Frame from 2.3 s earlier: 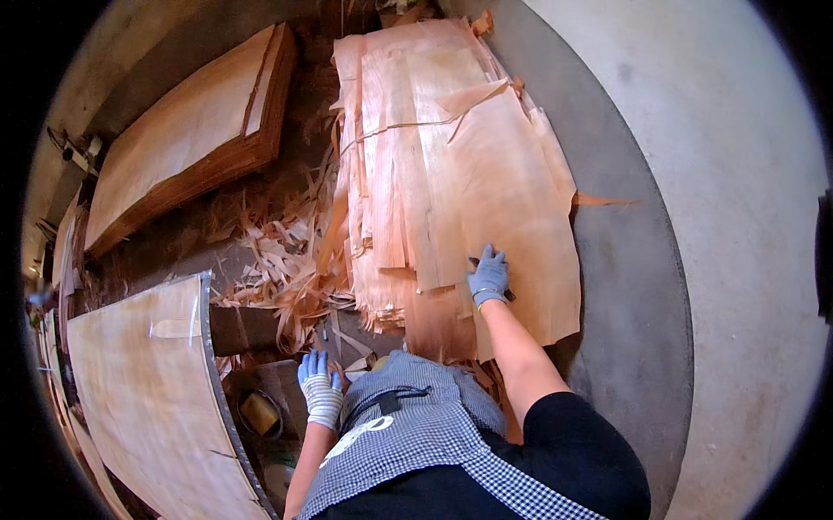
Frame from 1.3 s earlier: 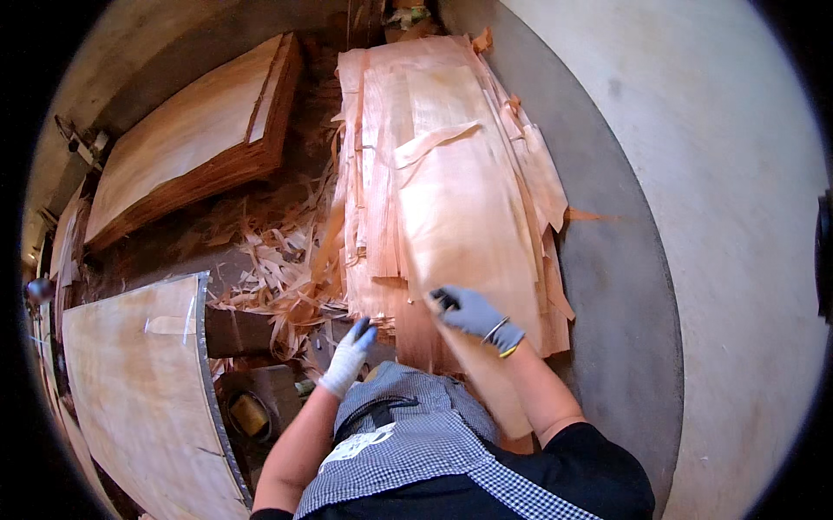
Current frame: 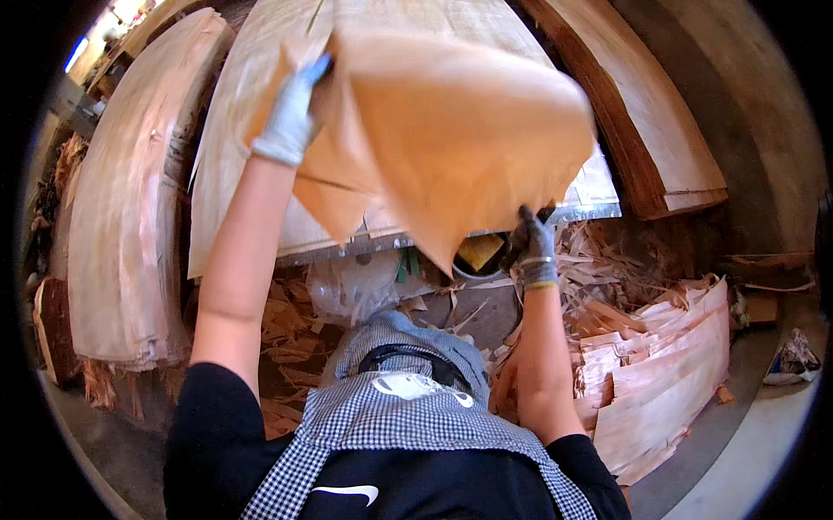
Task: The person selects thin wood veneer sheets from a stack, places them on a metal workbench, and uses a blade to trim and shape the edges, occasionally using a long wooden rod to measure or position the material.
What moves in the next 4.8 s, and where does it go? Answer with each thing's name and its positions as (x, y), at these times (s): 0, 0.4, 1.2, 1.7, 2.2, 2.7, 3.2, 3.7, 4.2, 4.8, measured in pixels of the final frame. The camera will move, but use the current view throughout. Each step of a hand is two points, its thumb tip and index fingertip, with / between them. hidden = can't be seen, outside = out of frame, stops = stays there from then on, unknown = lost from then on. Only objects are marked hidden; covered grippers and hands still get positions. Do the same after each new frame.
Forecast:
thin wood veneer sheet: (436, 136) (423, 139) (375, 179) (385, 149) (390, 150) (385, 132) (385, 132) (385, 132) (385, 132) (391, 139)
black utility knife: (536, 221) (541, 233) (492, 270) (469, 230) (474, 227) (450, 202) (427, 148) (463, 207) (452, 202) (439, 196)
left hand: (323, 61)/(332, 50) (359, 11)/(362, 9) (317, 140)/(295, 126) (319, 146)/(306, 122) (324, 139)/(313, 117) (424, 147)/(438, 136) (425, 128)/(433, 114) (431, 146)/(433, 113) (432, 149)/(434, 114) (345, 158)/(322, 144)
right hand: (522, 211)/(527, 216) (532, 215)/(532, 222) (484, 269)/(489, 262) (458, 230)/(464, 225) (466, 227)/(475, 231) (442, 202)/(447, 208) (426, 154)/(431, 159) (460, 211)/(468, 206) (474, 292)/(481, 288) (439, 199)/(446, 199)

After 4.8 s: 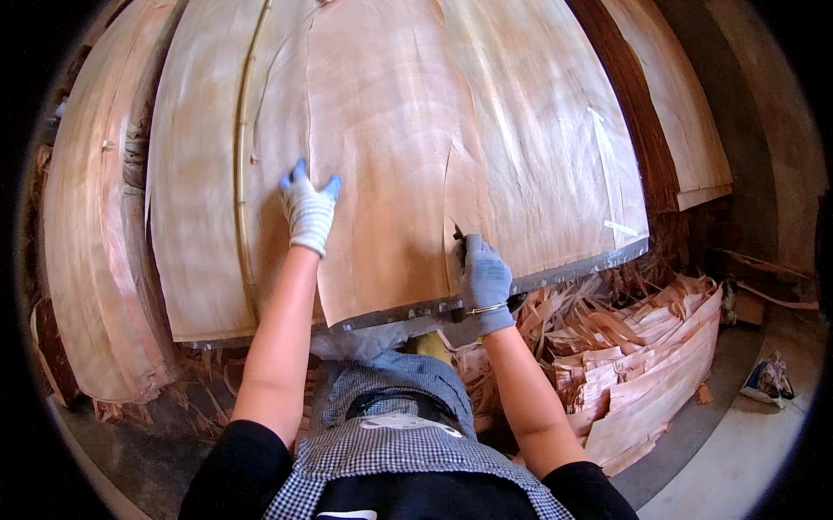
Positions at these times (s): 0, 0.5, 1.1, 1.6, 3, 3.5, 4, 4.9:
thin wood veneer sheet: (391, 149) (342, 112) (287, 186) (284, 191) (299, 202) (284, 204) (277, 183) (277, 183)
black utility knife: (461, 244) (455, 247) (466, 245) (360, 260) (387, 252) (386, 255) (346, 234) (375, 276)
left hand: (331, 181)/(298, 163) (272, 92)/(262, 95) (231, 197)/(235, 192) (248, 205)/(245, 195) (282, 190)/(261, 162) (363, 257)/(372, 232) (349, 220)/(365, 197) (364, 253)/(359, 194)
right hand: (462, 249)/(470, 249) (461, 250)/(467, 248) (473, 244)/(479, 234) (356, 264)/(362, 263) (389, 254)/(405, 256) (400, 255)/(410, 244) (365, 243)/(375, 243) (402, 289)/(406, 281)

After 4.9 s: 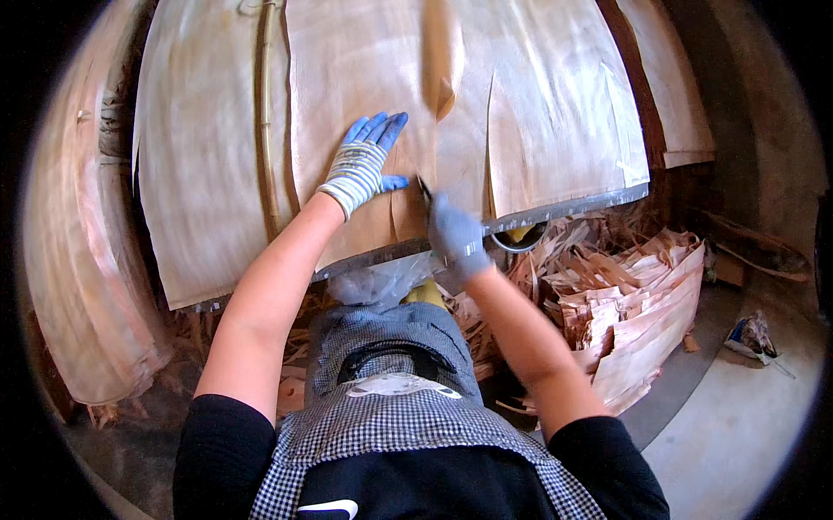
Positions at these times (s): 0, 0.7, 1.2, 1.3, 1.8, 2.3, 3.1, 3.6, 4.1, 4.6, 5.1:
thin wood veneer sheet: (364, 91) (364, 91) (364, 91) (364, 91) (348, 22) (588, 99) (629, 356) (605, 363) (597, 353) (658, 326) (658, 326)
black utility knife: (426, 198) (475, 243) (432, 204) stops
left hand: (403, 179)/(404, 117) (406, 186)/(427, 132) (424, 165)/(434, 147) (421, 165)/(429, 147) (341, 176)/(326, 134) (326, 176)/(321, 150) (567, 334)/(571, 319) (507, 338)/(504, 324) (409, 360)/(399, 349) (367, 300)/(350, 293) (463, 325)/(466, 322)
right hand: (437, 219)/(440, 211) (468, 260)/(473, 249) (447, 198)/(455, 201) (459, 175)/(465, 175) (393, 38)/(414, 16) (669, 133)/(670, 118) (631, 436)/(630, 432) (615, 388)/(625, 387) (619, 368)/(618, 369) (602, 347)/(605, 340) (490, 339)/(484, 324)

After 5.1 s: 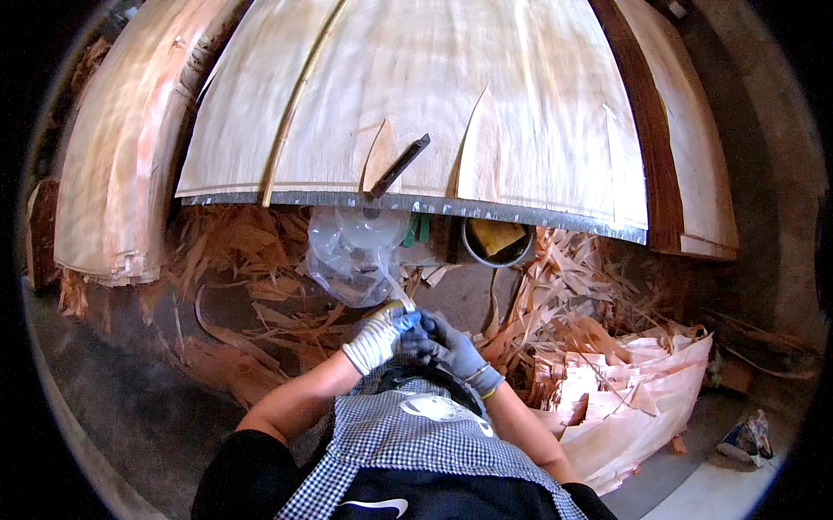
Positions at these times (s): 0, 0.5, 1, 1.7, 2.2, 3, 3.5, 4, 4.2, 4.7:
white tape strip: (397, 291) (423, 279) (474, 259) (572, 275) (557, 242) (526, 182) (464, 180) (508, 204) (506, 152) (425, 142)
left hand: (406, 313)/(412, 313) (429, 280)/(436, 280) (474, 265)/(476, 254) (541, 295)/(545, 264) (546, 278)/(545, 277) (494, 124)/(496, 116) (445, 196)/(445, 169) (504, 218)/(502, 199) (484, 193)/(482, 175) (397, 158)/(390, 140)
right hand: (434, 340)/(432, 325) (439, 323)/(440, 311) (496, 252)/(495, 255) (563, 290)/(567, 288) (598, 212)/(592, 212) (507, 130)/(511, 133) (463, 181)/(470, 184) (526, 195)/(530, 195) (513, 157)/(512, 164) (409, 137)/(416, 136)

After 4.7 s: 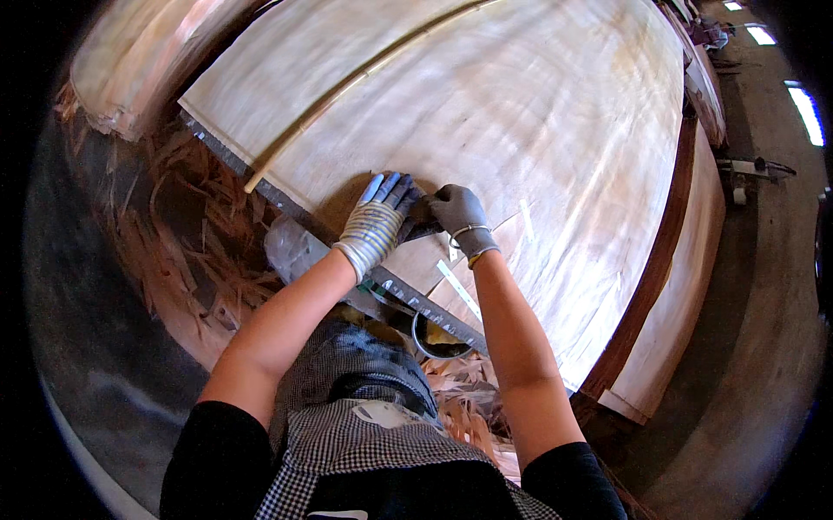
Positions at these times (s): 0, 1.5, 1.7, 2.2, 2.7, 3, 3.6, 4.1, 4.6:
black utility knife: (422, 231) (376, 237) (399, 240) (456, 268) (473, 360) (525, 414) (566, 467) (625, 424) (668, 359)
white tape strip: (442, 214) (363, 228) (374, 239) (433, 238) hidden hidden hidden (630, 409) (676, 343)
left hand: (406, 215)/(412, 191) (352, 257)/(358, 228) (358, 252)/(364, 223) (378, 278)/(388, 253) (355, 187)/(360, 163) (501, 342)/(517, 324) (551, 346)/(568, 326) (545, 354)/(555, 332) (624, 315)/(627, 302)
right hand: (431, 198)/(439, 198) (372, 219)/(386, 219) (393, 238)/(405, 236) (417, 246)/(424, 246) (463, 351)/(464, 342) (514, 398)/(515, 393) (570, 447)/(567, 444) (620, 406)/(618, 406) (666, 343)/(665, 341)

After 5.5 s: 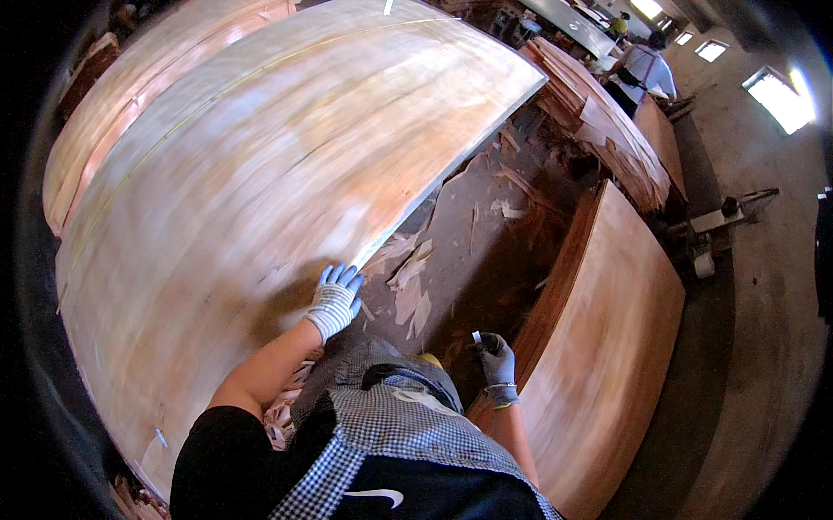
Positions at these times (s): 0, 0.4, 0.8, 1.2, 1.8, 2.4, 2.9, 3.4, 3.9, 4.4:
black utility knife: (484, 348) (460, 224) (407, 203) (441, 210) (423, 34) outside (441, 156) (400, 182) hidden hidden
white tape strip: (476, 337) (449, 209) (399, 191) stops
white tape strip: hidden hidden hidden hidden outside (391, 70) (415, 139) (386, 185) (391, 179) (391, 179)
left hand: (356, 303)/(357, 279) (391, 255)/(389, 228) (405, 241)/(394, 215) (382, 216)/(372, 201) (332, 107)/(319, 88) outside (351, 141)/(339, 131) (383, 207)/(371, 191) (325, 331)/(299, 326) (327, 306)/(307, 305)
right hand: (476, 343)/(476, 339) (451, 227)/(449, 231) (401, 208)/(404, 207) (435, 213)/(439, 214) (411, 22)/(408, 17) (409, 0)/outside (414, 146)/(409, 149) (396, 189)/(403, 185) (500, 226)/(501, 228) (411, 276)/(413, 278)

